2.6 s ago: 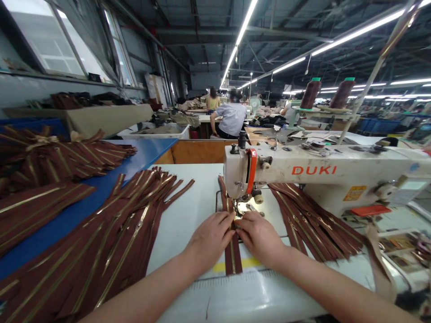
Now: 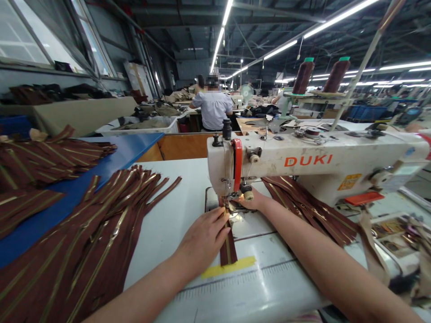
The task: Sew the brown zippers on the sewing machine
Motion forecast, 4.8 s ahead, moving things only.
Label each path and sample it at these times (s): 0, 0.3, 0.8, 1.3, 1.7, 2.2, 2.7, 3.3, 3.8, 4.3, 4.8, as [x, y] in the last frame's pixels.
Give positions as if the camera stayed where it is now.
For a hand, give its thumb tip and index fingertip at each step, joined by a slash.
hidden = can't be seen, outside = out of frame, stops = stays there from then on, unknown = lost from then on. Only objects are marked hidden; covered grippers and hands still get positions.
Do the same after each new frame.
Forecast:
brown zipper with gold teeth: [227, 229] [229, 229] [228, 228] [228, 227] [228, 230] [228, 233] [227, 231] [226, 229] [226, 224] [225, 223] [225, 218]
left hand: [227, 227]/[231, 218] [229, 225]/[232, 216] [228, 226]/[232, 217] [229, 239]/[231, 226] [228, 265]/[237, 254] [233, 274]/[240, 266] [228, 279]/[239, 270] [230, 276]/[242, 259] [230, 278]/[243, 261] [231, 278]/[242, 259] [229, 267]/[239, 253]

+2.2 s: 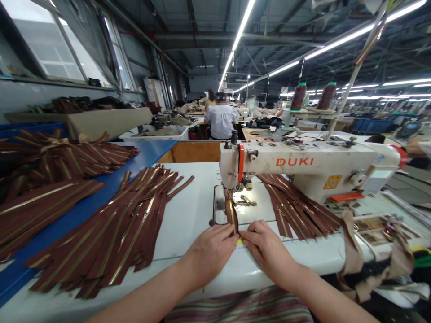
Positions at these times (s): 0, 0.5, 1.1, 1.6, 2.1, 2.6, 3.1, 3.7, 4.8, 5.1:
brown zipper with gold teeth: [232, 215] [231, 214] [231, 213] [231, 210] [230, 209] [230, 206] [230, 207] [231, 207] [229, 196] [229, 194]
left hand: [234, 243]/[240, 240] [231, 246]/[239, 243] [232, 245]/[242, 236] [232, 247]/[243, 237] [233, 247]/[242, 236] [232, 240]/[240, 232] [233, 241]/[240, 232] [228, 246]/[235, 231] [231, 219]/[231, 217] [229, 212]/[231, 209]
right hand: [245, 240]/[237, 242] [243, 244]/[239, 244] [248, 239]/[240, 242] [237, 217]/[235, 219] [236, 219]/[237, 222] [236, 215]/[239, 220] [237, 223]/[236, 224] [240, 236]/[237, 236] [238, 215]/[235, 217] [236, 210]/[235, 213]

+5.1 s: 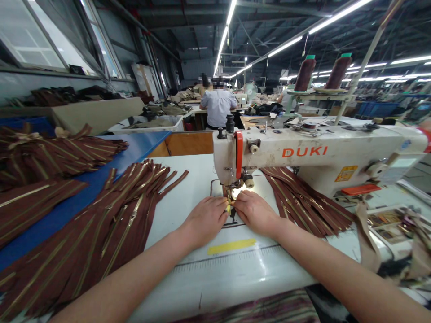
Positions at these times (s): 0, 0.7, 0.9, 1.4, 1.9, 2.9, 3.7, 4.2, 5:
brown zipper with gold teeth: [227, 190] [226, 191] [222, 191] [212, 208] [203, 230] [165, 248] [165, 248] [167, 247] [205, 240]
left hand: [228, 211]/[230, 207] [226, 203]/[230, 199] [224, 207]/[227, 205] [213, 232]/[227, 224] [237, 246]/[239, 243] [216, 230]/[223, 228] [219, 223]/[226, 228] [218, 222]/[228, 222] [219, 226]/[227, 231]
right hand: [235, 209]/[234, 211] [237, 207]/[235, 212] [237, 209]/[237, 215] [234, 218]/[237, 226] [249, 237]/[247, 245] [215, 213]/[221, 215] [236, 216]/[233, 220] [240, 214]/[238, 218] [237, 212]/[234, 215]

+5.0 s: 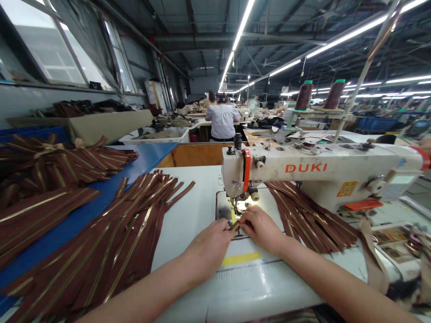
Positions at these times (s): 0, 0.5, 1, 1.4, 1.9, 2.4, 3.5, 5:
brown zipper with gold teeth: [212, 251] [228, 283] [227, 283] [234, 277] [237, 276] [240, 264] [240, 259] [247, 270]
left hand: [226, 237]/[234, 244] [231, 245]/[237, 251] [229, 249]/[238, 241] [233, 239]/[240, 231] [234, 236]/[240, 227] [234, 228]/[240, 219] [233, 226]/[241, 224] [250, 278]/[257, 261]
right hand: [242, 224]/[240, 227] [239, 223]/[237, 228] [238, 221]/[236, 225] [243, 232]/[239, 236] [240, 241]/[240, 245] [241, 229]/[242, 238] [242, 227]/[241, 233] [253, 247]/[248, 254]

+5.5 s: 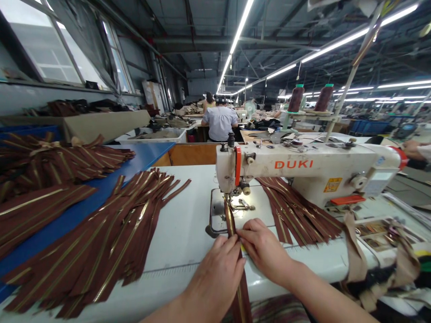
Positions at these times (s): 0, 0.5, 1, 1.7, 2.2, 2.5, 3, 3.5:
brown zipper with gold teeth: [240, 262] [239, 265] [235, 262] [235, 263] [235, 263] [234, 259] [230, 239] [228, 237]
left hand: [242, 257]/[248, 252] [239, 260]/[246, 264] [232, 238]/[237, 237] [232, 239]/[238, 236] [232, 238]/[238, 236] [231, 235]/[237, 232] [227, 220]/[233, 220] [227, 218]/[232, 217]
right hand: [242, 238]/[237, 244] [240, 247]/[237, 246] [241, 245]/[237, 243] [240, 246]/[240, 247] [240, 243]/[238, 243] [239, 238]/[239, 240] [236, 220]/[236, 222] [236, 217]/[235, 220]

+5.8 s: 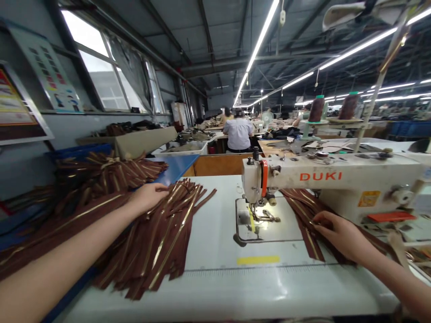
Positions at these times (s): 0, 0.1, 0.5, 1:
brown zipper with gold teeth: [306, 224] [306, 224] [305, 223] [309, 233]
right hand: [315, 225]/[314, 224] [315, 223]/[314, 224] [309, 224]/[309, 227] [312, 236]/[316, 234]

